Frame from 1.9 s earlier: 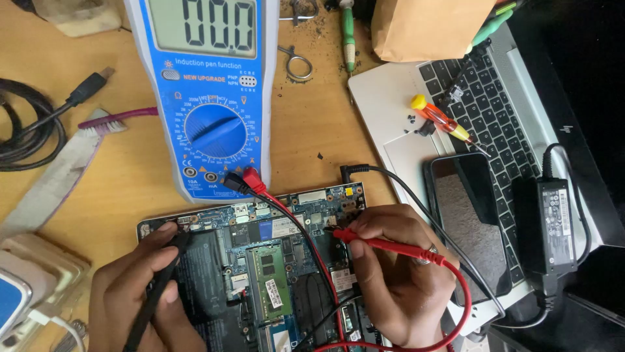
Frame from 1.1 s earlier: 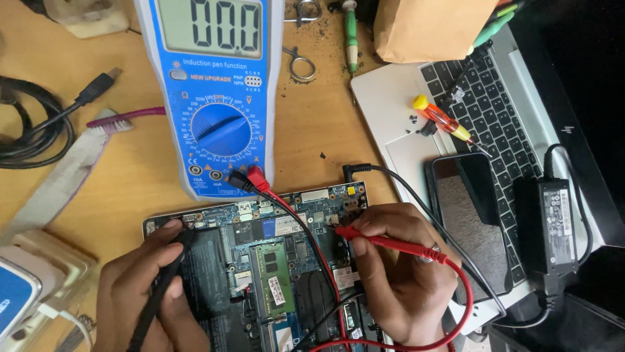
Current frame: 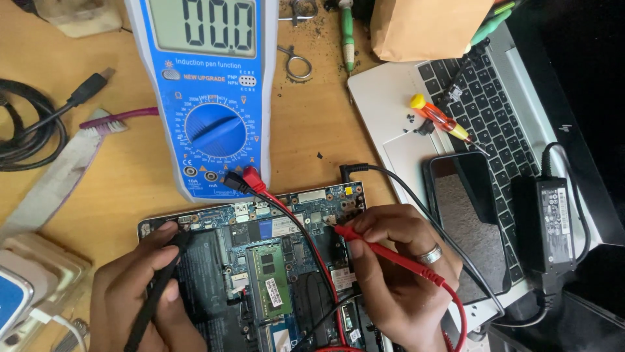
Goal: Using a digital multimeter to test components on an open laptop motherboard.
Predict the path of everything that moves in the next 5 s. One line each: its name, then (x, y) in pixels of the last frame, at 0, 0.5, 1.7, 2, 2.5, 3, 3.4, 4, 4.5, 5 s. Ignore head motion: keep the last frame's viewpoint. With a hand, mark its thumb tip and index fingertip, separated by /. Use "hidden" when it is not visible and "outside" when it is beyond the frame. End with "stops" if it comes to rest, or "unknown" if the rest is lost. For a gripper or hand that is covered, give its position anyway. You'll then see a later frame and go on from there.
red multimeter probe: (386, 253) (389, 236) (379, 239) (377, 243) (386, 236) (381, 228) (400, 228) (380, 230) stops
right hand: (357, 239)/(366, 240) (362, 232)/(374, 223) (357, 232)/(358, 227) (354, 232)/(356, 229) (374, 240)/(373, 223) (376, 232)/(371, 213) (393, 232)/(405, 219) (389, 236)/(381, 228) stops

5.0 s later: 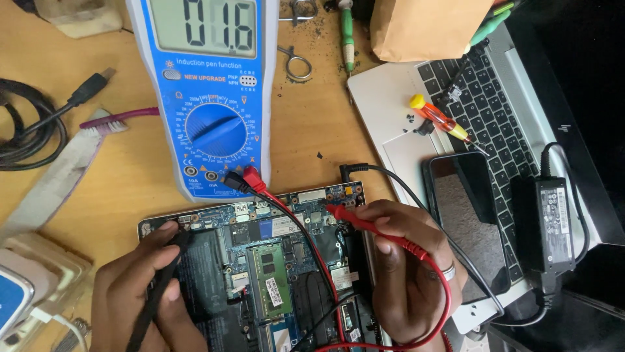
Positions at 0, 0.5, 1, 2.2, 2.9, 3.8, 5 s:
red multimeter probe: (378, 230) (378, 231) (377, 230) (416, 232) (409, 242) (408, 235) (398, 239)
right hand: (387, 236)/(380, 229) (387, 236)/(378, 228) (386, 236)/(379, 229) (430, 243)/(438, 232) (392, 243)/(429, 234) (391, 227)/(386, 213) (375, 230)/(385, 219)

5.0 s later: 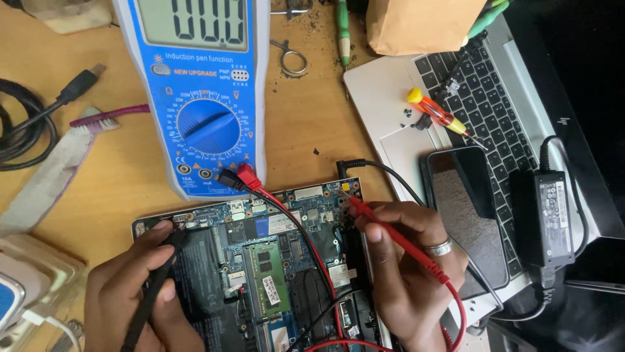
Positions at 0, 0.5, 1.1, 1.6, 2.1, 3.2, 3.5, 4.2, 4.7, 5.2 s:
red multimeter probe: (395, 236) (382, 248) (377, 244) stops
right hand: (372, 227)/(382, 215) (350, 229)/(357, 233) (344, 229)/(353, 229) (345, 228)/(354, 225) stops

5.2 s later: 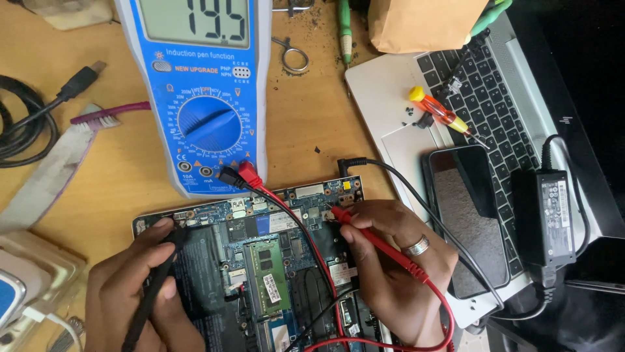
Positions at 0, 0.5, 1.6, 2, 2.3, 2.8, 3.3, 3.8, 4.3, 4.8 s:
black multimeter probe: (157, 277) (157, 277) (157, 276) (156, 277) (156, 278) (159, 280) (152, 296) (155, 304) (148, 307) (153, 293)
left hand: (160, 280)/(162, 246) (162, 278)/(166, 247) (161, 280)/(164, 245) (163, 281)/(165, 245) (163, 281)/(169, 246) (162, 278)/(171, 244) (156, 285)/(168, 245) (160, 286)/(168, 248) (152, 289)/(167, 249) (159, 284)/(171, 242)
right hand: (347, 224)/(350, 223) (347, 225)/(350, 223) (346, 227)/(353, 224) (345, 227)/(352, 226) (345, 228)/(352, 225) (347, 227)/(355, 224) (347, 224)/(357, 219) (353, 228)/(363, 225) (353, 236)/(360, 228) (354, 238)/(350, 226)

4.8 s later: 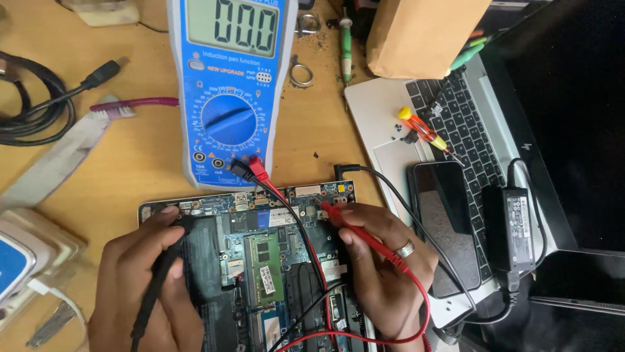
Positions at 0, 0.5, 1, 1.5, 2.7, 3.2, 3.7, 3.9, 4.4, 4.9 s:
red multimeter probe: (366, 239) (369, 226) (366, 224) stops
right hand: (348, 231)/(344, 221) (358, 227)/(351, 213) (357, 226)/(348, 215) (354, 224)/(345, 213) (356, 225)/(344, 213) (358, 222)/(350, 210) (354, 223)/(346, 211) stops

